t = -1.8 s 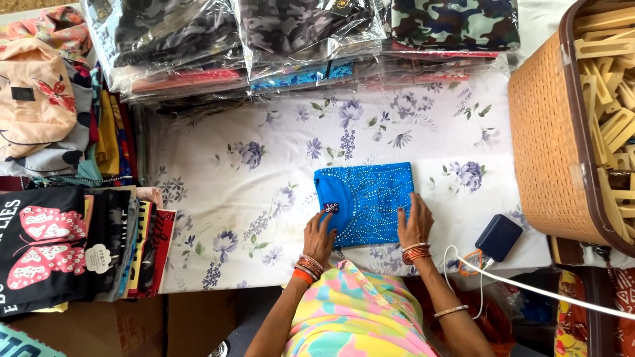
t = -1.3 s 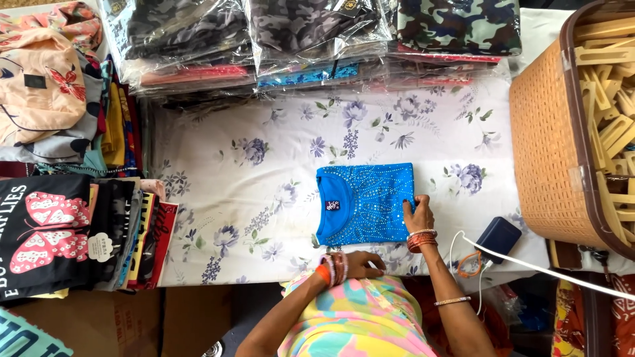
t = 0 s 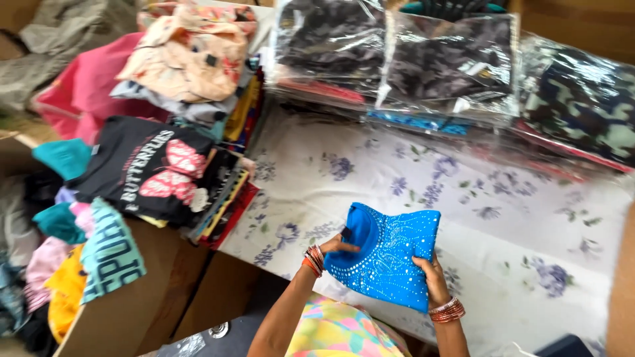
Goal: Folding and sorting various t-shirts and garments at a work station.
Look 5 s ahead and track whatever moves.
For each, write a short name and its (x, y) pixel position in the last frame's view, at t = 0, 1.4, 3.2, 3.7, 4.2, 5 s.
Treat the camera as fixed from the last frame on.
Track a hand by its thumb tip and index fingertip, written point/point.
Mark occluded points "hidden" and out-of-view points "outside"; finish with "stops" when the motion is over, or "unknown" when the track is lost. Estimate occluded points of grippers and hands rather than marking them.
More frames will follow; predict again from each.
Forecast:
blue rhinestone top: (385, 255) (114, 148) (127, 144) stops
mint green printed t-shirt: (111, 250) (111, 250) (93, 229) (129, 240) (160, 234) (295, 234)
left hand: (359, 250)/(362, 229) (78, 139)/(62, 125) (94, 238)/(95, 231) (202, 230)/(199, 230) (255, 207)/(257, 196) (321, 263)/(334, 240)
right hand: (417, 258)/(416, 240) (191, 162)/(200, 149) unknown

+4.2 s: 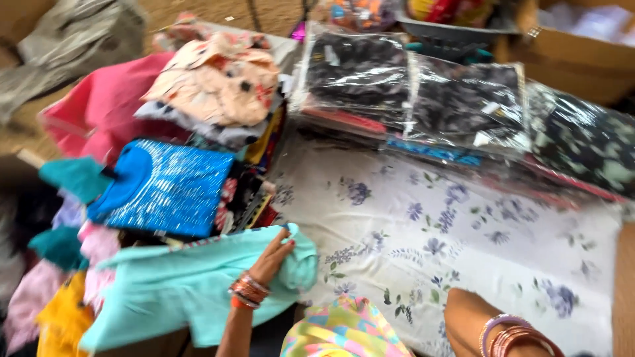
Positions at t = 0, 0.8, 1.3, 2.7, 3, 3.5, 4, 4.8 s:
mint green printed t-shirt: (198, 283) (323, 271) (318, 262) (486, 204) (486, 214) (431, 212) (575, 257) (395, 259)
left hand: (287, 247)/(286, 234) (349, 299)/(361, 275) (342, 254)/(344, 249) (520, 140)/(554, 106) (421, 131)/(458, 95) (431, 50)/(415, 64) (558, 112)/(564, 104) (317, 212)/(308, 198)
right hand: outside (439, 336)/(429, 319) (392, 304)/(397, 286) (551, 284)/(551, 253) outside (542, 318)/(536, 265) outside (395, 324)/(395, 300)

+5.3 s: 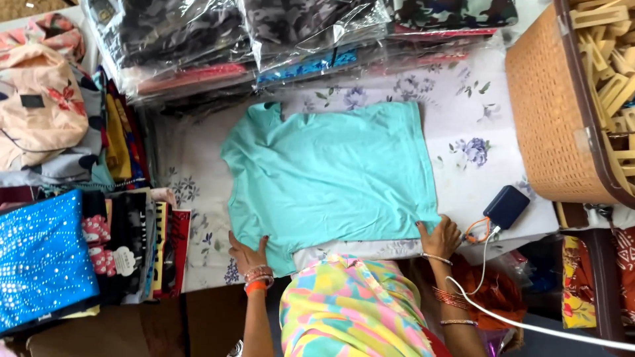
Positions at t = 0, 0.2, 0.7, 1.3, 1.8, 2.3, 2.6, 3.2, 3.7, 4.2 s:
mint green printed t-shirt: (332, 180) (331, 177) (347, 192) (346, 192) (346, 200) (358, 174) (356, 173) (353, 168) (345, 162) (346, 159)
left hand: (265, 237)/(230, 231) (264, 239)/(245, 224) (269, 262)/(263, 252) (262, 148)/(242, 136) (267, 146)/(242, 130) (265, 114)/(259, 108) (255, 122)/(240, 107) (279, 238)/(257, 241) (279, 246)/(269, 249) (294, 255)/(284, 247)
right hand: (418, 223)/(444, 214) (425, 218)/(438, 210) (456, 216)/(469, 202) (407, 127)/(420, 109) (399, 128)/(408, 110) (435, 93)/(436, 84) (426, 91)/(431, 74) (440, 168)/(463, 149) (435, 204)/(463, 192) (471, 197)/(494, 189)

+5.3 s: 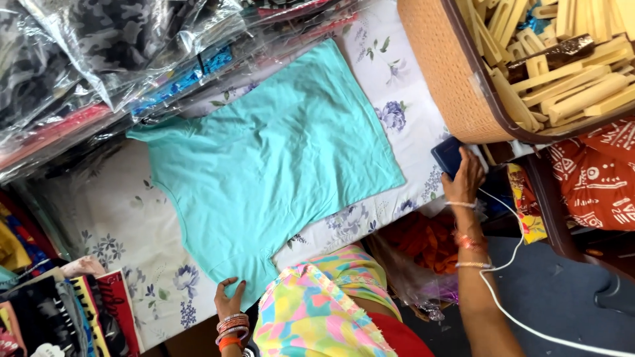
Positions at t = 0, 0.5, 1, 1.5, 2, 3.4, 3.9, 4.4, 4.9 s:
mint green printed t-shirt: (270, 164) (277, 159) (279, 171) (282, 175) (289, 171) (273, 174) stops
left hand: (244, 282)/(235, 280) (246, 285)/(228, 273) (239, 302)/(206, 290) (247, 304)/(208, 294) (227, 318)/(201, 300) (280, 212)/(258, 198) (206, 255)/(180, 255) (245, 202)/(227, 189) (232, 186)/(207, 177)
right hand: (436, 176)/(458, 148) (385, 175)/(397, 168) (396, 179)/(402, 166) (398, 187)/(394, 175) (403, 189)/(407, 177) (291, 214)/(283, 189) (345, 148)/(353, 121) (291, 185)/(280, 162) (298, 149)/(298, 122)

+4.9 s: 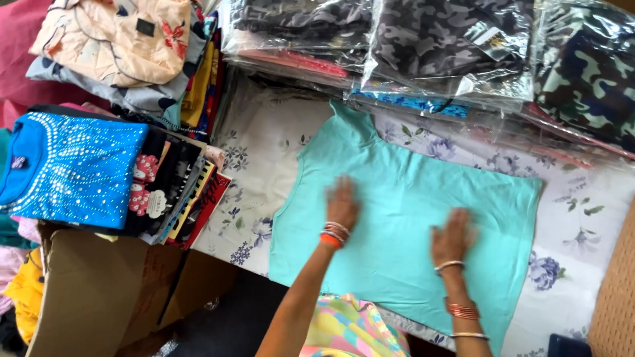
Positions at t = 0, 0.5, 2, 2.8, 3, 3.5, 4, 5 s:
left hand: (359, 202)/(350, 179) (327, 166)/(317, 146) (366, 180)/(362, 154) (369, 206)/(364, 179) (335, 182)/(328, 159) (350, 215)/(347, 191) (308, 233)/(297, 211) (321, 249)/(308, 225)
right hand: (434, 227)/(458, 210) (486, 210)/(508, 195) (446, 192)/(467, 173) (403, 219)/(427, 200) (480, 251)/(516, 248) (416, 246)/(450, 240) (472, 307)/(508, 310) (457, 316)/(496, 324)

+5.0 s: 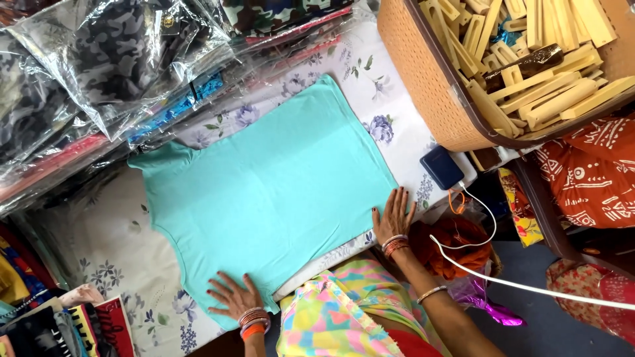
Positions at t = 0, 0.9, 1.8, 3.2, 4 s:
left hand: (249, 272)/(221, 268) (235, 270)/(207, 269) (217, 249)/(195, 244) (210, 191)/(190, 179) (171, 196)/(150, 190)
right hand: (371, 209)/(393, 187) (365, 206)/(385, 184) (358, 172)/(375, 148) (293, 147)/(293, 120) (335, 85)/(344, 74)

